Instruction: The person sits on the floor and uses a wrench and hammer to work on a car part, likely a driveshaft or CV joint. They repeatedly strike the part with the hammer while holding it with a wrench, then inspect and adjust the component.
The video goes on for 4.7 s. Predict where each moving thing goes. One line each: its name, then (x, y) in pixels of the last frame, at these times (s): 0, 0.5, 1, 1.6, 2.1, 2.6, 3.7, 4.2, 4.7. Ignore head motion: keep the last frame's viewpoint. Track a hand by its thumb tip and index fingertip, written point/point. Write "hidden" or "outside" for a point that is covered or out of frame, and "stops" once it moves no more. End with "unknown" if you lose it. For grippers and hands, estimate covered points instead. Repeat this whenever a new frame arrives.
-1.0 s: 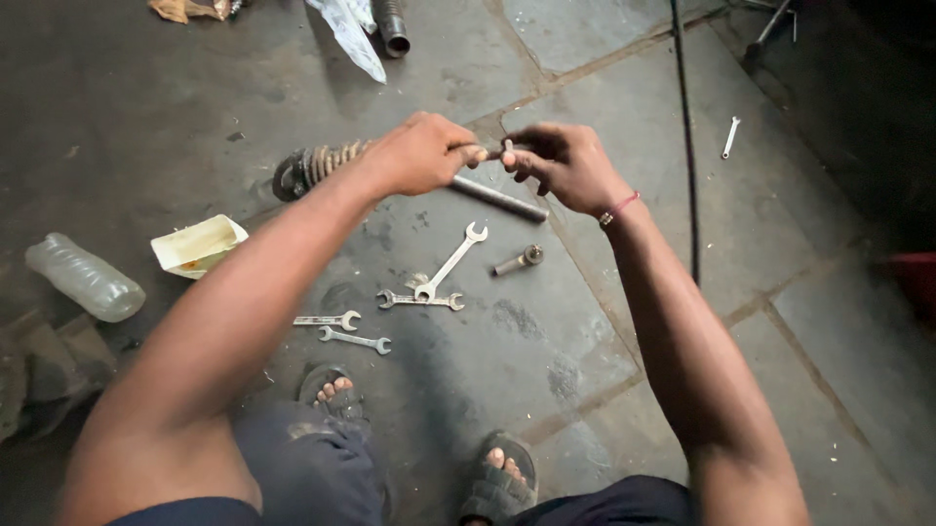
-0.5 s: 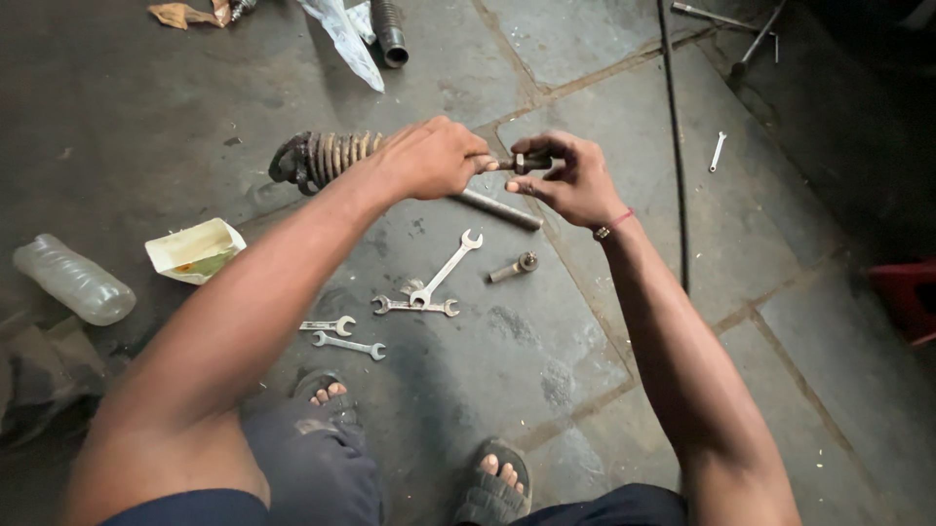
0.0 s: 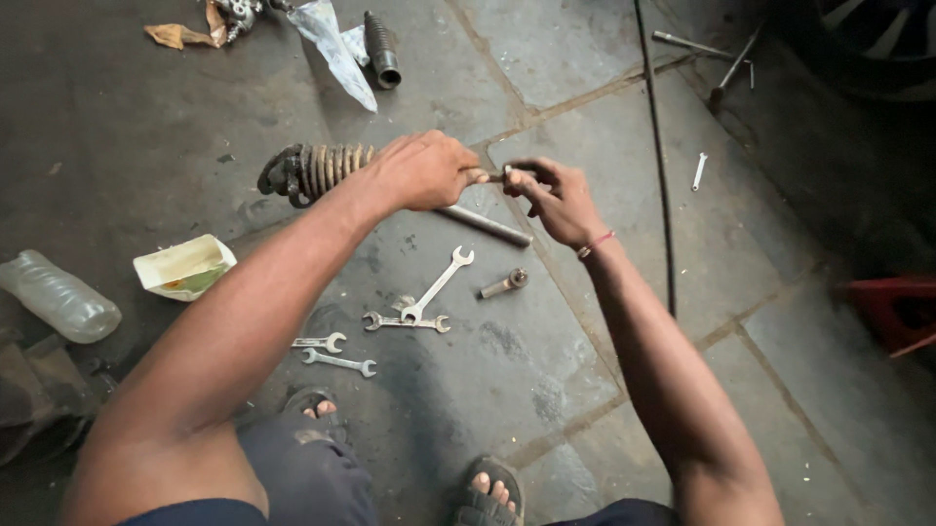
tie rod with ribbed rubber boot: (366, 169) (365, 165) (329, 177) (341, 179) (364, 173) (366, 174) (379, 172) (432, 191) hidden
hex nut: (507, 177) (508, 175) (477, 165) (481, 172) (503, 172) (512, 167) (515, 174) hidden hidden
left hand: (479, 175)/(467, 176) (469, 176)/(465, 175) (449, 168)/(440, 171) (446, 175)/(445, 176) (472, 171)/(461, 172) (478, 168)/(472, 169) (476, 171)/(476, 171) (496, 191)/(495, 195) (463, 204)/(466, 212)
right hand: (510, 182)/(507, 166) (502, 189)/(509, 159) (485, 178)/(487, 159) (479, 191)/(487, 154) (493, 186)/(500, 154) (510, 176)/(516, 145) (510, 185)/(514, 154) (505, 209)/(504, 197) (463, 230)/(458, 215)

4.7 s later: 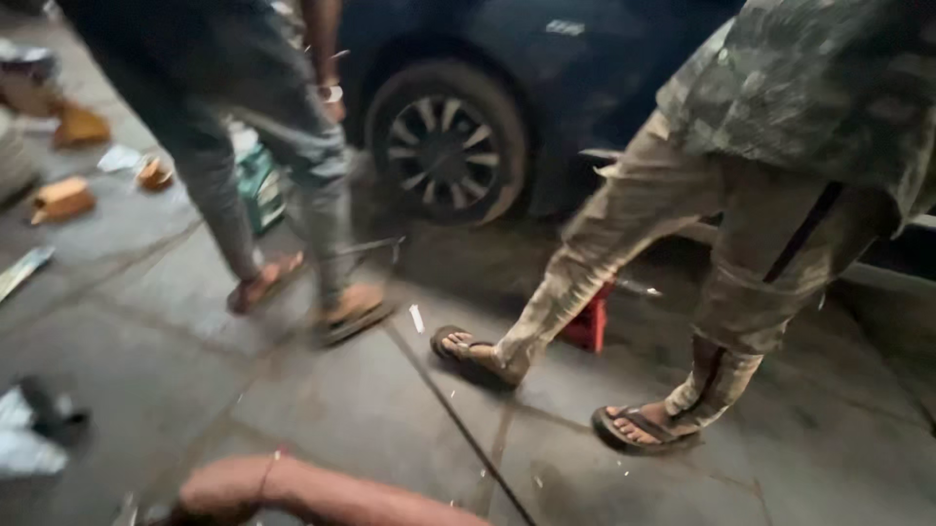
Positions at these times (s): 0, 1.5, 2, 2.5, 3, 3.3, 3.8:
left hand: (194, 507)/(205, 510) outside outside outside outside outside outside
right hand: outside/(188, 524) outside/(104, 521) outside outside outside outside outside

